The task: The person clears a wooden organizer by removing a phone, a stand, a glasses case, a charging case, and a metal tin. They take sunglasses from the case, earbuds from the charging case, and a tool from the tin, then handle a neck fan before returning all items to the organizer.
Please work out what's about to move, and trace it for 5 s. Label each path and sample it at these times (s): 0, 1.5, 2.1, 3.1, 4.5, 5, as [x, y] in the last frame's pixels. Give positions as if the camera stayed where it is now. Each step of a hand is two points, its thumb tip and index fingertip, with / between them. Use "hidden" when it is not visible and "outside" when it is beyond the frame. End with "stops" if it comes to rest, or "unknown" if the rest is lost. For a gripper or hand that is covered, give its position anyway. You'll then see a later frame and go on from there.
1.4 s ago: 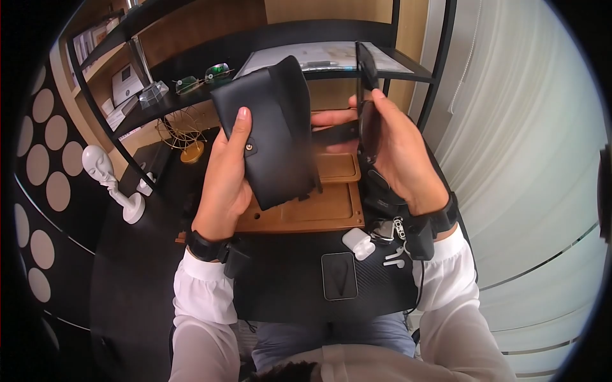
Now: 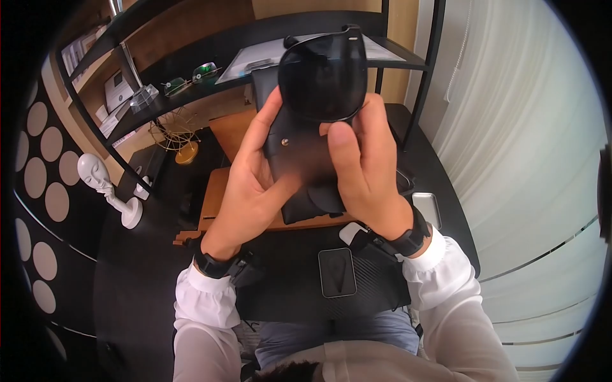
black leather glasses case: [301, 153] [299, 140] [305, 145] [192, 277] [207, 294] [207, 294]
black sunglasses: [323, 129] [360, 106] [362, 107] [265, 172] [222, 249] [222, 249]
small wooden tray: [323, 163] [323, 163] [323, 163] [323, 163] [304, 162] [294, 194]
left hand: [306, 176]/[278, 91] [282, 154]/[296, 144] [298, 162]/[310, 118] [178, 280]/[187, 245] [205, 305]/[221, 306] [234, 307]/[244, 299]
right hand: [324, 127]/[329, 105] [374, 107]/[350, 84] [361, 107]/[352, 88] [277, 170]/[288, 151] [318, 173]/[314, 160] [320, 204]/[313, 196]

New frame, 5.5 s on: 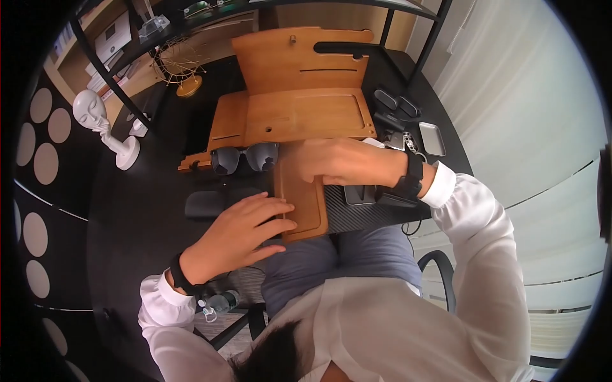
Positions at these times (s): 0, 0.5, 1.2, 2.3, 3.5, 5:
black neck fan: [396, 103] [396, 103] [396, 103] [396, 103] [396, 103] [267, 104]
black battery pack: [389, 122] [389, 122] [389, 122] [389, 122] [389, 122] [293, 73]
left hand: [280, 250]/[291, 227] [264, 227]/[274, 183] [154, 142]/[174, 146] [149, 149]/[172, 145] unknown
right hand: [323, 181]/[318, 176] [368, 116]/[360, 104] [418, 117]/[423, 104] [425, 96]/[417, 95] [420, 100]/[414, 98] [272, 75]/[270, 83]

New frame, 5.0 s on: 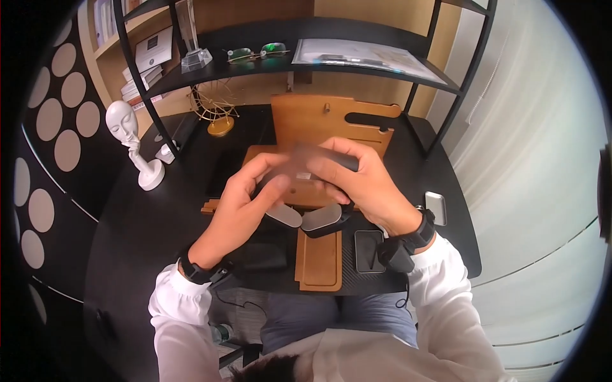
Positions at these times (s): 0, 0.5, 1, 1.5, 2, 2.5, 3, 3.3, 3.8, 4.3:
black neck fan: [302, 181] [296, 189] [295, 186] [279, 224] [293, 165] [291, 163] [268, 156] [263, 163] [275, 175] [283, 166]
black battery pack: [330, 159] [317, 169] [319, 167] [305, 216] [313, 176] [312, 181] [348, 160] [347, 163] [340, 169] [316, 164]
left hand: [287, 183]/[293, 165] [294, 184]/[288, 176] [290, 188]/[291, 171] [280, 191]/[302, 230] [308, 211]/[301, 187] [286, 193]/[291, 174] [250, 163]/[277, 173] [248, 155]/[286, 152] [255, 155]/[284, 147] [286, 183]/[291, 152]
right hand: [312, 160]/[308, 163] [308, 164]/[304, 174] [298, 189]/[309, 163] [304, 228]/[293, 191] [307, 190]/[317, 142] [309, 167]/[299, 176] [348, 133]/[296, 137] [348, 134]/[295, 141] [347, 140]/[315, 154] [316, 174]/[315, 133]

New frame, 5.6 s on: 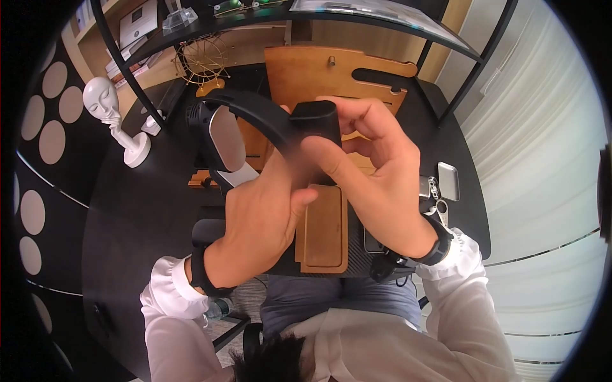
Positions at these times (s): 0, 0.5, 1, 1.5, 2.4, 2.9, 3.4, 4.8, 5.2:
black neck fan: [268, 129] [266, 131] [268, 128] [274, 134] [282, 142] [281, 142] [279, 140] [300, 181] [303, 183]
black battery pack: [317, 134] [321, 149] [320, 147] [321, 148] [322, 165] [323, 168] [317, 166] [307, 142] [305, 150]
left hand: [316, 189]/[302, 133] [307, 191]/[301, 144] [310, 179]/[299, 150] [320, 194]/[306, 147] [312, 191]/[293, 152] [318, 212]/[289, 145] [310, 208]/[282, 138] [253, 128]/[303, 164] [267, 134]/[304, 165]
right hand: [308, 148]/[317, 108] [301, 173]/[306, 113] [298, 160]/[295, 114] [309, 128]/[291, 112] [332, 131]/[295, 135] [331, 137]/[297, 131] [318, 147]/[301, 126] [313, 139]/[294, 128] [312, 145]/[296, 128]

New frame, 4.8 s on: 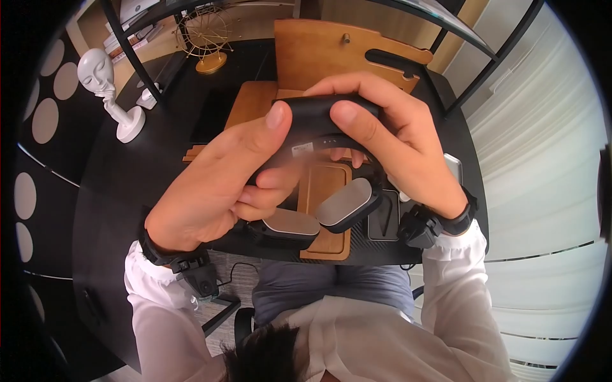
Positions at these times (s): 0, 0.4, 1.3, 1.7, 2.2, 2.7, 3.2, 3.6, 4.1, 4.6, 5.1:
black neck fan: [314, 158] [317, 161] [316, 165] [316, 161] [317, 159] [310, 161] [312, 157] [308, 154] [267, 126] [326, 98] [342, 110]
black battery pack: [325, 115] [322, 123] [321, 124] [315, 117] [316, 117] [312, 121] [317, 118] [311, 139] [314, 208] [349, 144] [416, 132]
left hand: [265, 91]/[317, 140] [281, 101]/[317, 141] [267, 84]/[311, 135] [257, 80]/[320, 133] [258, 80]/[319, 131] [266, 87]/[315, 131] [262, 84]/[303, 122] [305, 165]/[274, 135] [262, 166]/[241, 197] [309, 168]/[317, 140] [264, 144]/[263, 47]
right hand: [334, 111]/[311, 98] [332, 118]/[312, 98] [342, 122]/[317, 99] [353, 96]/[321, 94] [358, 95]/[322, 97] [348, 106]/[322, 99] [348, 124]/[315, 102] [333, 161]/[328, 108] [346, 165]/[341, 142] [360, 105]/[324, 128] [371, 156]/[318, 128]

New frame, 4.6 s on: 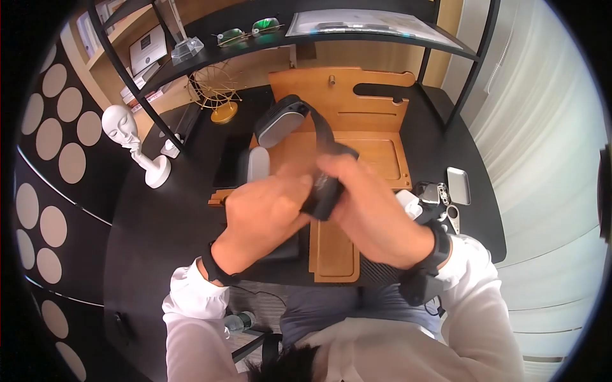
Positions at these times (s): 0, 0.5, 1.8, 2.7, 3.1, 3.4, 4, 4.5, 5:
small wooden tray: [335, 244] [335, 244] [335, 244] [335, 244] [335, 244] [335, 244] [335, 244] [334, 240] [337, 178]
black neck fan: [306, 148] [312, 164] [305, 202] [462, 105] [439, 96] [429, 122] [416, 134] stops
black battery pack: [330, 181] [365, 167] [232, 205] [482, 100] hidden hidden hidden hidden hidden
left hand: [306, 204]/[306, 182] [254, 194]/[250, 117] [258, 235]/[272, 177] [300, 255]/[326, 213] [299, 248]/[320, 207] [297, 244]/[317, 204] [285, 219]/[292, 192] [324, 284]/[346, 252] [296, 214]/[320, 196]
right hand: [327, 151]/[305, 173] [321, 194]/[290, 178] [323, 242]/[329, 215] [449, 82]/[468, 106] [429, 101]/[442, 103] [420, 135]/[429, 121] [425, 157]/[426, 137] [407, 160]/[415, 134] [374, 136]/[373, 163]

